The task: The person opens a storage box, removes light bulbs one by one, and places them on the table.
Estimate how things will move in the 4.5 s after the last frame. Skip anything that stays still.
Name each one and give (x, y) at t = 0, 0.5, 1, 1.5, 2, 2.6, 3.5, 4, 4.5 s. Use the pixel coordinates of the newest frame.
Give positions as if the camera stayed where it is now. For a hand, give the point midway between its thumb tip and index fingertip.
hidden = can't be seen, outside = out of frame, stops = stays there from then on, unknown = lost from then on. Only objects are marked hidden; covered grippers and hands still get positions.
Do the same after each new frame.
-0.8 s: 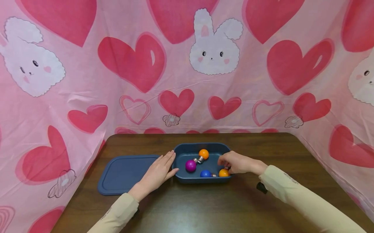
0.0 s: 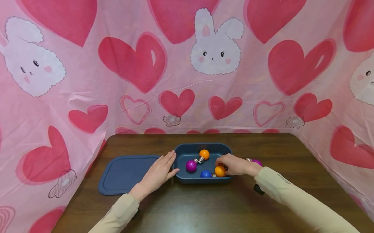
orange light bulb: (220, 171) (218, 171) (219, 163) (229, 151) (242, 147) (254, 149) (260, 157) stops
right hand: (220, 173) (217, 172) (219, 165) (230, 153) (244, 150) (255, 151) (263, 158) stops

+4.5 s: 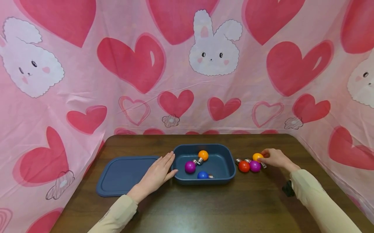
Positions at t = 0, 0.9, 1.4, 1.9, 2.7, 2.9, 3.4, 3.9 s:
right hand: (262, 159) (262, 160) (259, 152) (247, 151) (227, 159) (224, 163) (215, 170) (208, 175)

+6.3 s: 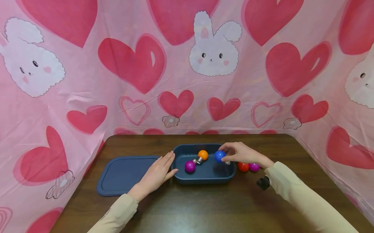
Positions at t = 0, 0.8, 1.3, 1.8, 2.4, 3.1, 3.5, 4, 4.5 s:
blue light bulb: (220, 156) (246, 145) (257, 146) (265, 149) (267, 154) (267, 157) stops
right hand: (222, 157) (248, 146) (259, 147) (268, 150) (272, 155) (271, 158) (271, 158) (272, 155) (267, 149)

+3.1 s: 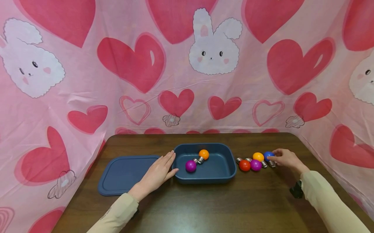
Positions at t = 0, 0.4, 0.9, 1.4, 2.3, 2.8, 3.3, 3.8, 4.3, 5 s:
right hand: (273, 157) (273, 157) (274, 155) (269, 148) (242, 147) (226, 149) (214, 153) (209, 155) (206, 159) (204, 159)

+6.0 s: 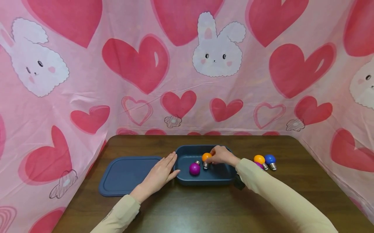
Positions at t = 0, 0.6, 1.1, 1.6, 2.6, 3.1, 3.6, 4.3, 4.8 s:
orange light bulb: (207, 158) (218, 152) (235, 147) (254, 148) (280, 152) (284, 158) (284, 163) (281, 164) (281, 165)
right hand: (208, 161) (220, 155) (237, 150) (256, 150) (285, 156) (290, 162) (289, 168) stops

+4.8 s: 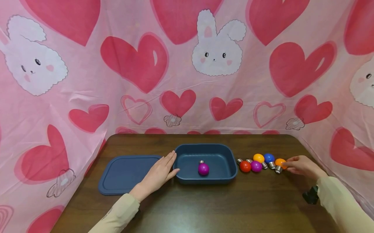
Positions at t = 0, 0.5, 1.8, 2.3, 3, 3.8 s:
right hand: (289, 165) (288, 158) (242, 154) (222, 159) (207, 166) (203, 171)

